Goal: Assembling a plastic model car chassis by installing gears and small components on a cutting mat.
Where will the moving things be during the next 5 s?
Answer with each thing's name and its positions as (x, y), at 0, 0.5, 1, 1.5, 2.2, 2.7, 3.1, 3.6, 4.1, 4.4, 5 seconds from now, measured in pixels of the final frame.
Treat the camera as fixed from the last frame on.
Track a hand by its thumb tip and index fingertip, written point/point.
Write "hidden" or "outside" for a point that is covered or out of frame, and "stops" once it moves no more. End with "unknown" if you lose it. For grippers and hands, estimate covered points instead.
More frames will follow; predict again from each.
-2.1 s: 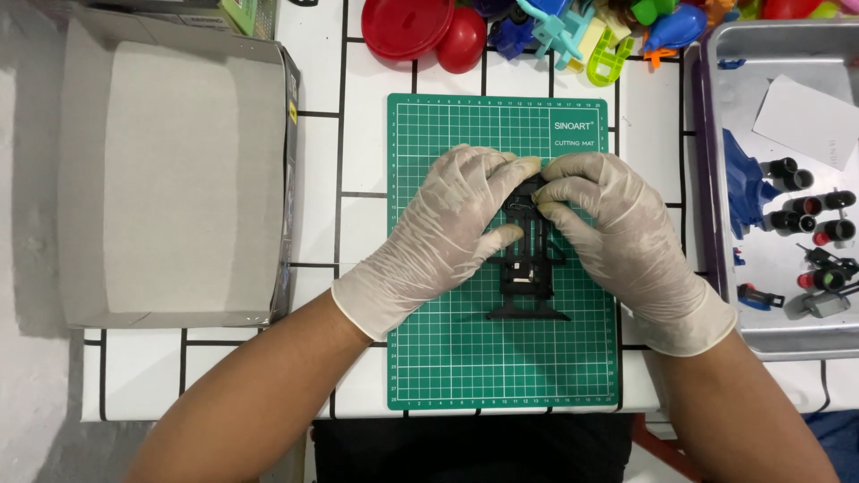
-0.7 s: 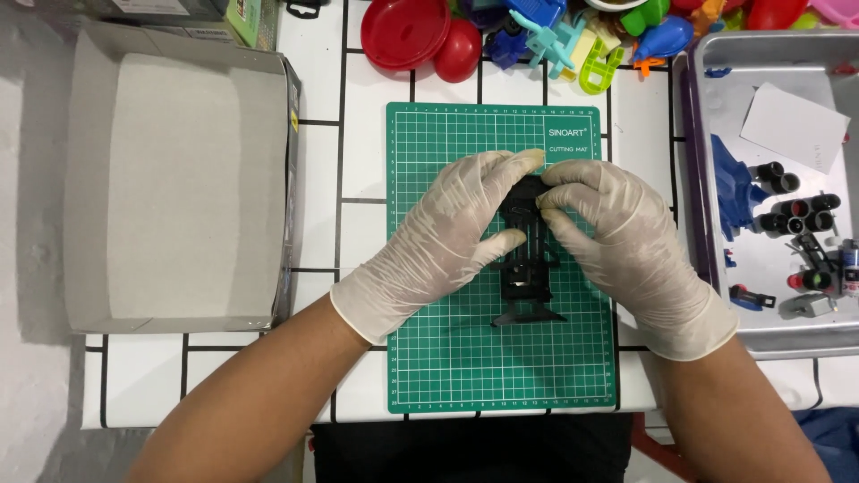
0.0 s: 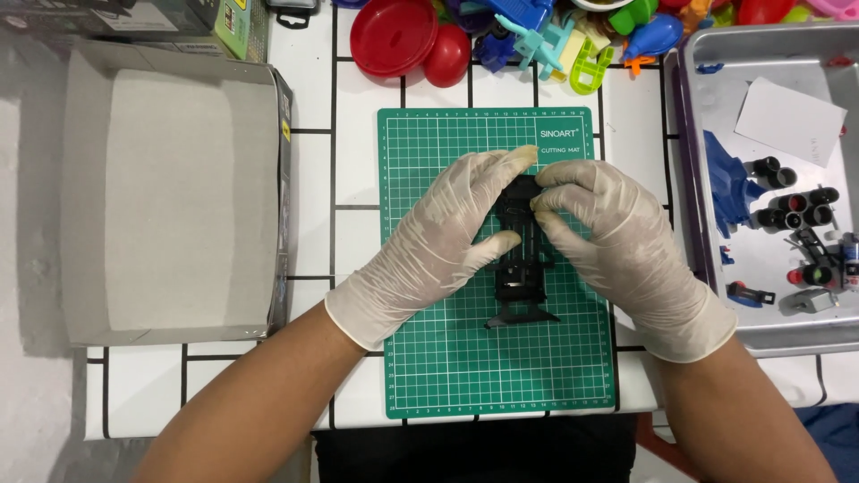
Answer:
left hand: (519, 241)/(533, 152) (520, 237)/(536, 151) (517, 235)/(540, 151) (519, 238)/(544, 150) (508, 232)/(525, 163) (503, 216)/(504, 200) (499, 213)/(497, 201) (500, 220)/(504, 200) (501, 217)/(500, 201) (505, 221)/(504, 201) (499, 183)/(497, 170)
right hand: (543, 209)/(540, 206) (542, 208)/(539, 203) (542, 205)/(540, 203) (536, 201)/(542, 196) (529, 217)/(527, 181) (526, 222)/(527, 178) (529, 217)/(542, 212) (529, 210)/(535, 203) (532, 214)/(533, 201) (547, 205)/(542, 195) (586, 174)/(588, 191)

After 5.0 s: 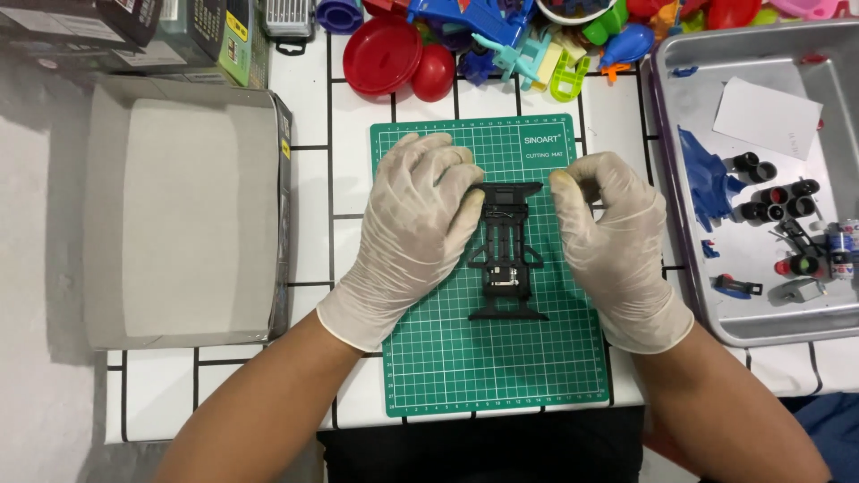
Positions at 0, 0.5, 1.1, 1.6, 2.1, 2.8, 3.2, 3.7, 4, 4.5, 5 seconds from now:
small black plastic gear cover: (797, 237) (797, 237) (797, 237) (792, 236) (812, 212) (533, 234) (513, 196) (513, 193) (510, 196) (505, 199) (503, 200)
left hand: (479, 186)/(476, 174) (486, 191)/(441, 226) (509, 231)/(489, 133) (492, 203)/(478, 132) (497, 205)/(498, 158) (514, 224)/(514, 210) (491, 195)/(491, 189) (496, 207)/(497, 186) (490, 206)/(493, 189) (485, 209)/(490, 196) (483, 212)/(489, 201)
right hand: (559, 174)/(564, 190) (573, 162)/(584, 221) (632, 214)/(636, 176) (798, 235)/(810, 228) (807, 230)/(812, 214) (526, 216)/(517, 219) (545, 193)/(533, 159) (538, 198)/(532, 176) (529, 210)/(520, 194) (524, 214)/(519, 199) (523, 215)/(518, 203)

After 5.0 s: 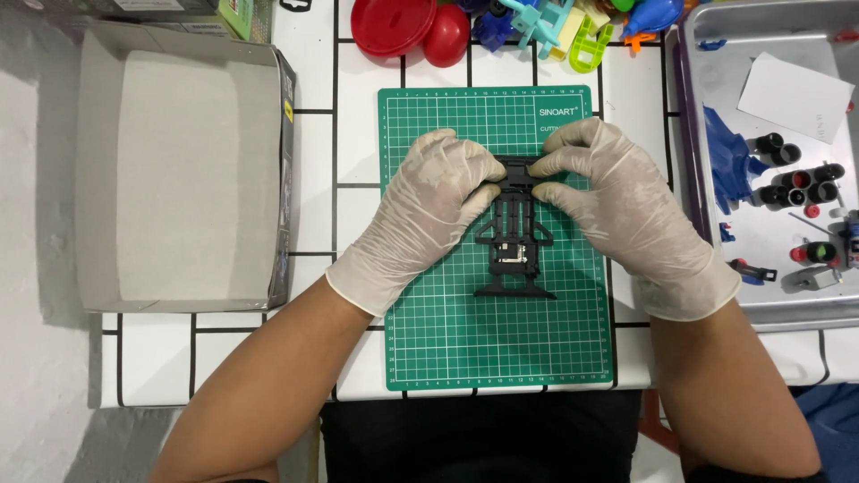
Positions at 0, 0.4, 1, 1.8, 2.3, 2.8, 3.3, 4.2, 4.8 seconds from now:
black plastic model car chassis: (515, 229) (512, 228) (512, 229) (503, 228) stops
small black plastic gear cover: (517, 173) (515, 173) (512, 173) (508, 173) (508, 172) (496, 141) (499, 151) stops
left hand: (495, 184)/(503, 173) (494, 185)/(501, 173) (493, 185)/(499, 175) (492, 189)/(498, 171) (485, 183)/(500, 164) (476, 152)/(486, 138) (483, 166)/(489, 145) stops
right hand: (537, 189)/(532, 177) (535, 189)/(529, 174) (535, 184)/(527, 172) (527, 189)/(521, 172) (526, 185)/(521, 168) (531, 179)/(533, 167) (520, 185)/(519, 181) stops

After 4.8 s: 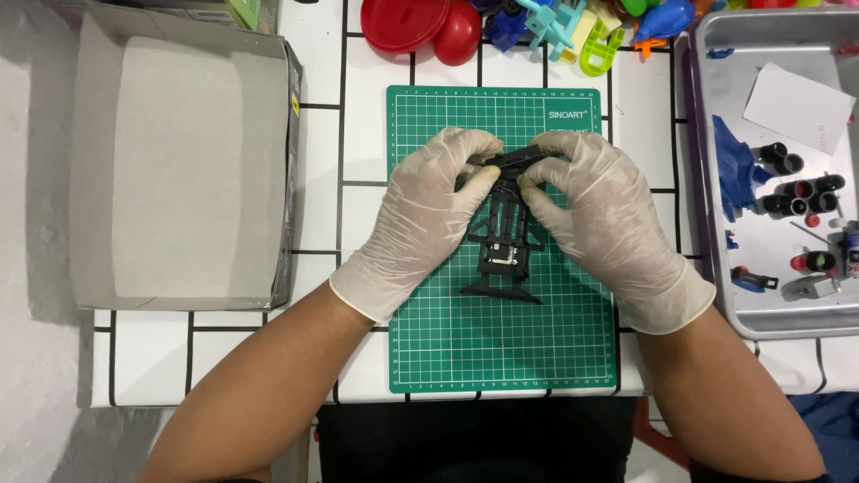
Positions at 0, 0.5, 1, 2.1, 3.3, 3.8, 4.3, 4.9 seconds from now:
black plastic model car chassis: (506, 231) (510, 230) (513, 231) (521, 210) (516, 217) (508, 221) (508, 226) (524, 241)
small black plastic gear cover: (513, 158) (482, 147) (461, 146) stops
left hand: (497, 170)/(503, 151) (466, 160)/(468, 141) (507, 198)/(476, 195) (522, 177)/(517, 159) (517, 175)/(517, 172) (508, 178)/(501, 165) (513, 183)/(499, 167) (454, 174)/(440, 142)
right hand: (525, 184)/(527, 180) (529, 188)/(526, 181) (529, 186)/(527, 182) (538, 165)/(535, 160) (534, 182)/(528, 152) (551, 177)/(532, 141) (554, 163)/(537, 148) (552, 171)/(534, 154)

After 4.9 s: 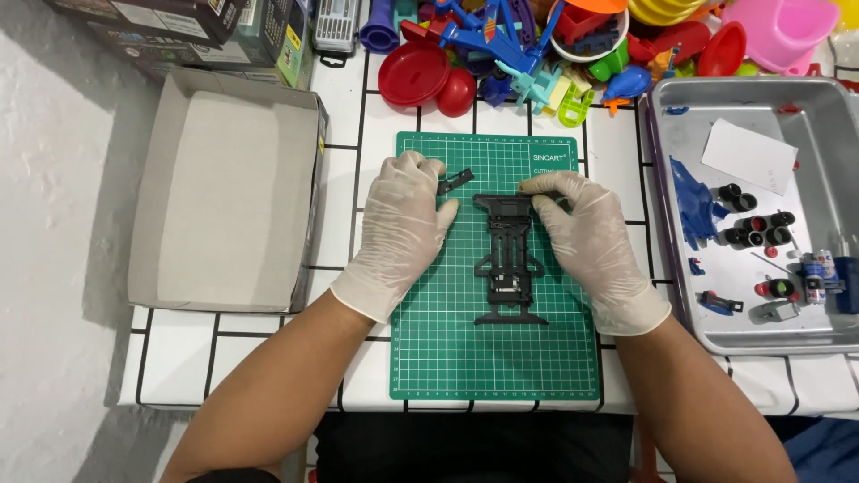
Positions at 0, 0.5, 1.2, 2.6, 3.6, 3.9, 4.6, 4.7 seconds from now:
small black plastic gear cover: (455, 181) (462, 178) (507, 209) (510, 208) (504, 214) stops
left hand: (451, 205)/(439, 177) (451, 188)/(450, 180) (491, 213)/(493, 205) (496, 218)/(501, 205) (489, 233)/(489, 224) (489, 232)/(489, 223) (487, 225)/(488, 223) (487, 225)/(487, 220)
right hand: (534, 202)/(517, 187) (530, 206)/(517, 191) (538, 196)/(526, 177) (524, 215)/(517, 199) (526, 230)/(513, 216) stops

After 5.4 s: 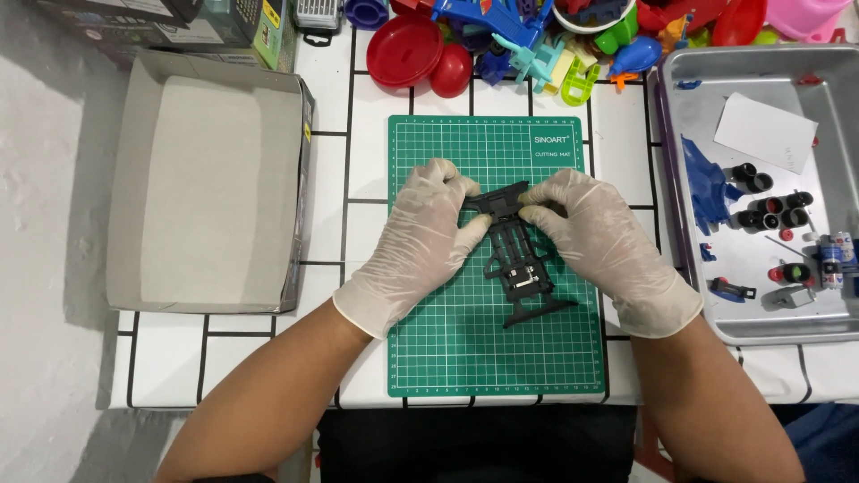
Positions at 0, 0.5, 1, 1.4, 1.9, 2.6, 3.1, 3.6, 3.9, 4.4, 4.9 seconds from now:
black plastic model car chassis: (515, 254) (517, 241) (504, 222) (499, 213) (503, 205) (503, 207) (500, 205) (510, 205) (521, 211) (515, 217) (507, 231)
small black plastic gear cover: (501, 205) (507, 193) (512, 170) (511, 168) (515, 176) (516, 175) (511, 168) (521, 189) (527, 200) (523, 191) (512, 182)
left hand: (485, 220)/(472, 196) (494, 214)/(485, 187) (489, 179)/(490, 159) (488, 177)/(491, 161) (492, 178)/(493, 158) (490, 179)/(492, 158) (490, 175)/(492, 156) (498, 193)/(495, 170) (514, 208)/(507, 178) (499, 198)/(493, 180) (500, 189)/(498, 186)
right hand: (525, 211)/(522, 204) (521, 200)/(524, 191) (529, 182)/(528, 170) (528, 181)/(527, 170) (532, 195)/(541, 171) (529, 192)/(540, 169) (524, 187)/(530, 172) (522, 207)/(536, 173) (537, 209)/(544, 187) (539, 199)/(541, 193) (520, 192)/(517, 190)

